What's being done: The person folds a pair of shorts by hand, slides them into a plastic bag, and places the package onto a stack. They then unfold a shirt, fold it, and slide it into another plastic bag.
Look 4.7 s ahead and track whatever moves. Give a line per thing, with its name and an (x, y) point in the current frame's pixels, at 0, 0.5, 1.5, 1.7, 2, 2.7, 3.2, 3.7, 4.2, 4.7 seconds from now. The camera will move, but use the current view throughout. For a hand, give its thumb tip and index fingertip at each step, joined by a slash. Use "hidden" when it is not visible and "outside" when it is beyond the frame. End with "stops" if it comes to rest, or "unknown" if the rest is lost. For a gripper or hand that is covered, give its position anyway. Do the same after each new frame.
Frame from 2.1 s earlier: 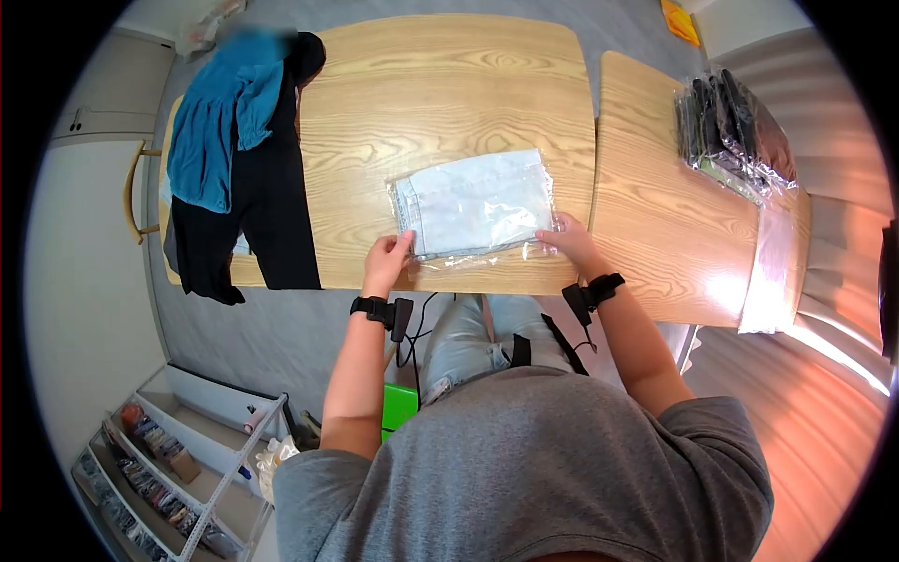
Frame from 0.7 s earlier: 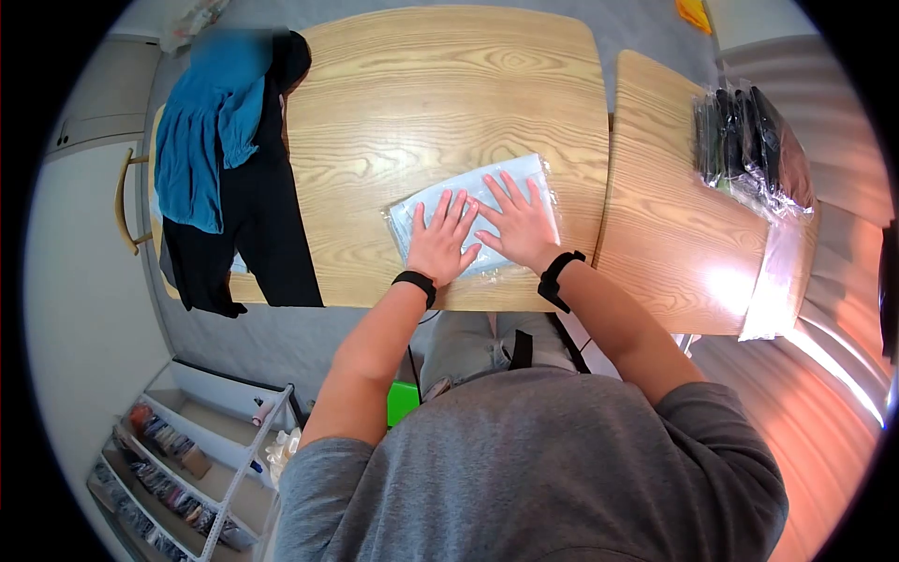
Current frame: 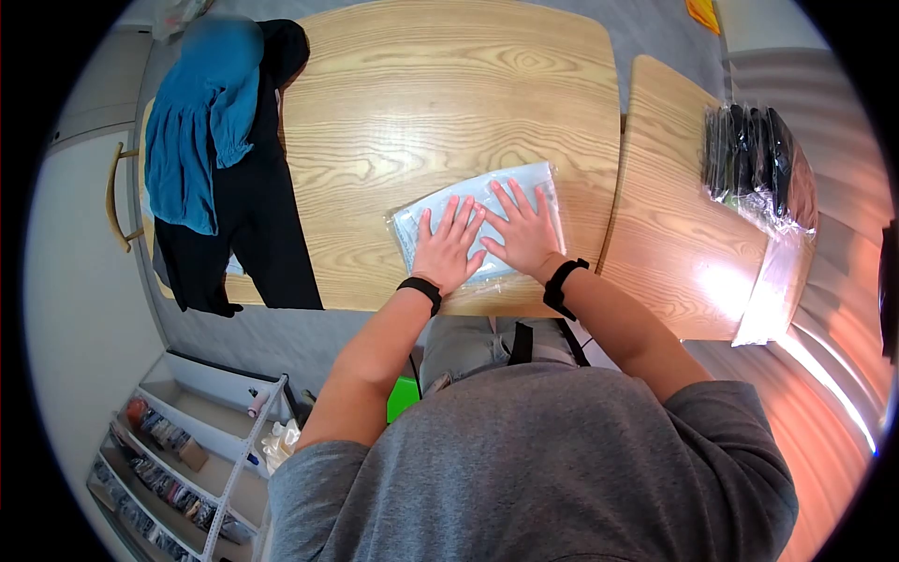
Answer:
light denim shorts in clear plastic bag: (480, 225) (480, 225) (495, 239) (536, 278) (673, 319) (824, 201) (805, 188) stops
teal blouse: (201, 121) (201, 121) (201, 121) (201, 121) (201, 121) (201, 121) (201, 121) (201, 121) (201, 121) (184, 129)
right hand: (485, 236)/(480, 203) (484, 236)/(479, 202) (553, 261)/(562, 245) (589, 310)/(588, 291) (693, 370)/(701, 350) (837, 246)/(836, 236) (826, 233)/(820, 225) (836, 250)/(842, 248) (746, 312)/(749, 301) (684, 336)/(685, 326)

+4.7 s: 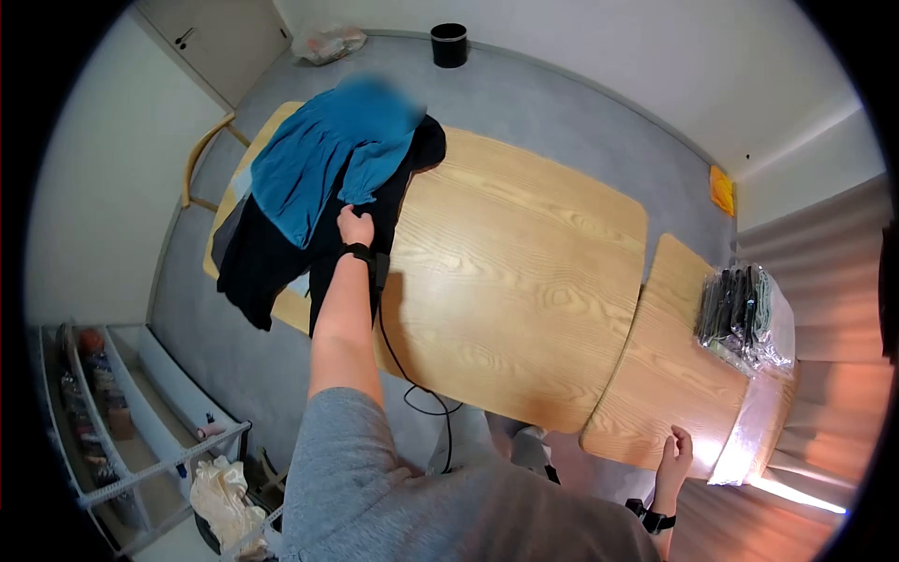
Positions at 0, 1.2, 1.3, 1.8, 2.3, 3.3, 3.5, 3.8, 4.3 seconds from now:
teal blouse: (330, 148) (662, 496) (673, 521) (607, 513) (506, 395) (575, 307) (550, 308) (538, 311) (517, 315)
left hand: (364, 210)/(346, 200) (697, 494)/(709, 476) outside/(716, 550) outside (413, 7)/(430, 36) (487, 370)/(496, 327) (441, 370)/(454, 325) (423, 364)/(433, 340) (396, 398)/(390, 373)
right hand: (672, 434)/(673, 427) (640, 465)/(678, 446) (639, 464)/(682, 447) (679, 460)/(688, 447) (594, 461)/(585, 447) (621, 397)/(614, 406) (600, 409)/(601, 414) (597, 367)/(604, 360) (590, 403)/(594, 413)

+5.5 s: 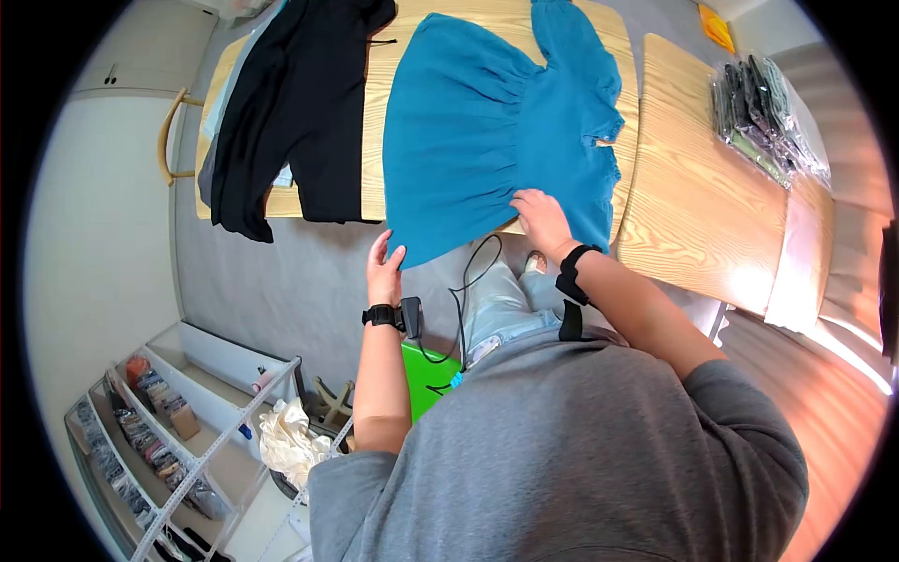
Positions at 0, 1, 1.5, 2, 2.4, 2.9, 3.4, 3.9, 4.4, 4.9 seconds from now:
teal blouse: (503, 138) (508, 129) (514, 134) (518, 119) (511, 118) (505, 111) (520, 106) (509, 116) (502, 113) (518, 144)
left hand: (399, 244)/(383, 228) (409, 207)/(433, 183) (409, 196)/(430, 189) (412, 136)/(427, 136) (414, 127)/(408, 121) (398, 105)/(386, 105) (501, 126)/(488, 100) (450, 114)/(447, 81) (454, 138)/(468, 113) unknown
right hand: (522, 213)/(513, 201) (600, 202)/(610, 193) (619, 237)/(604, 233) (628, 147)/(610, 146) (602, 174)/(600, 176) (616, 135)/(600, 134) (551, 148)/(551, 139) (596, 185)/(599, 177) (563, 180)/(547, 151) (596, 217)/(573, 191)

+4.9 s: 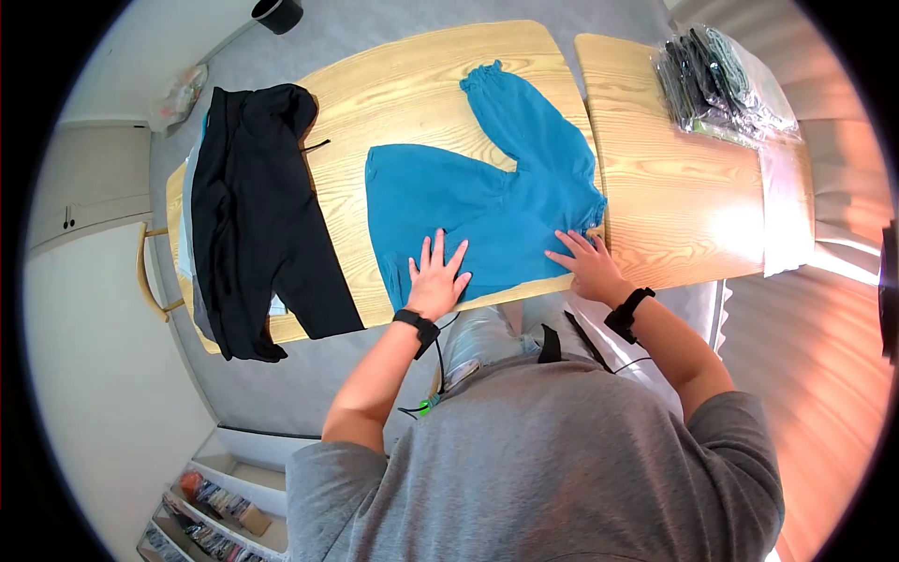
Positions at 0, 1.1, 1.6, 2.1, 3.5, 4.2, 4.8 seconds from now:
teal blouse: (485, 218) (477, 204) (477, 203) (478, 210) (487, 217) (500, 218) (504, 219)
right hand: (579, 266)/(550, 248) (497, 175)/(490, 173) (500, 168)/(493, 163) (498, 194)/(487, 187) (557, 245)/(549, 240) (609, 196)/(590, 176) (599, 179)/(591, 171)

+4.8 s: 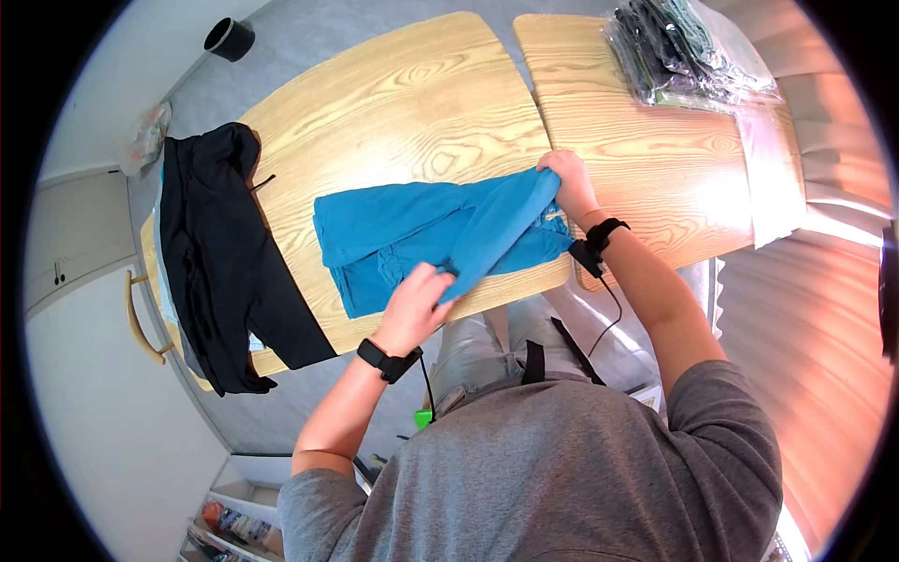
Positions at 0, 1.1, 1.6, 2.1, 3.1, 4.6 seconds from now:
teal blouse: (447, 236) (441, 233) (442, 234) (442, 235) (511, 188) (502, 197)
left hand: (452, 296)/(449, 282) (414, 238)/(410, 208) (396, 261)/(377, 237) (373, 278)/(378, 275) (514, 203)/(519, 167) (489, 176)/(473, 166)
right hand: (552, 172)/(543, 166) (474, 199)/(465, 178) (441, 239)/(427, 214) (427, 254)/(417, 228) (526, 202)/(505, 190) (523, 206)/(530, 176)

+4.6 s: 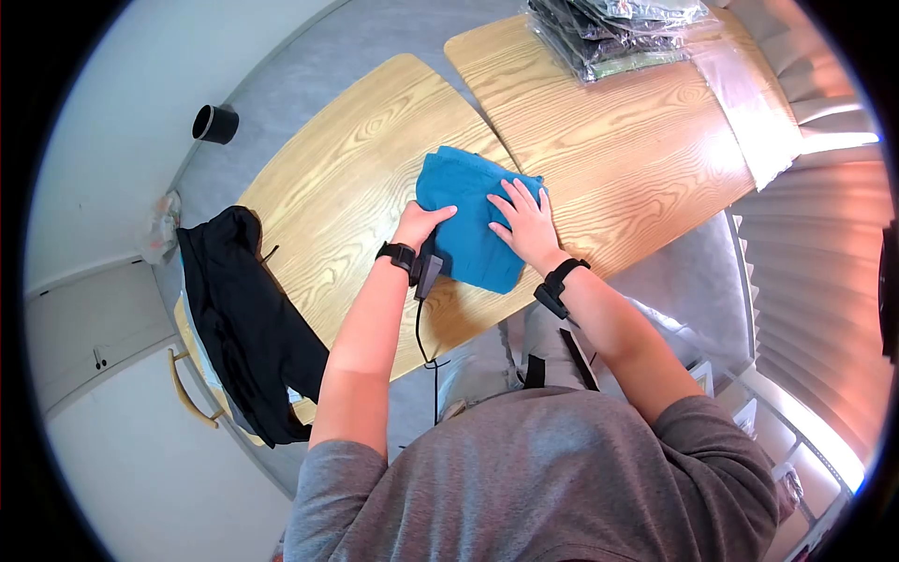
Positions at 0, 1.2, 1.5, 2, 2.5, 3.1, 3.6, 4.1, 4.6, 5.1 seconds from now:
teal blouse: (475, 218) (453, 247) (454, 244) (454, 229) (440, 238) (440, 238) (426, 241) (438, 235) (383, 299) (383, 302)
empty clear plastic bag: (747, 112) (747, 112) (747, 112) (747, 112) (747, 112) (751, 106) (729, 138) (616, 196) (443, 177) (423, 186)
left hand: (453, 203)/(441, 196) (441, 272)/(440, 242) (449, 262)/(438, 225) (445, 254)/(418, 232) (404, 269)/(372, 261) (436, 280)/(402, 271) (395, 264)/(355, 275) (398, 252)/(387, 252) (349, 328)/(342, 325) (340, 342)/(351, 342)
right hand: (493, 222)/(492, 191) (450, 235)/(451, 203) (452, 243)/(455, 206) (694, 182)/(699, 166) (744, 148)/(745, 142) (742, 138)/(742, 140) (701, 175)/(702, 177) (544, 229)/(549, 226) (426, 235)/(421, 232) (387, 273)/(391, 243)

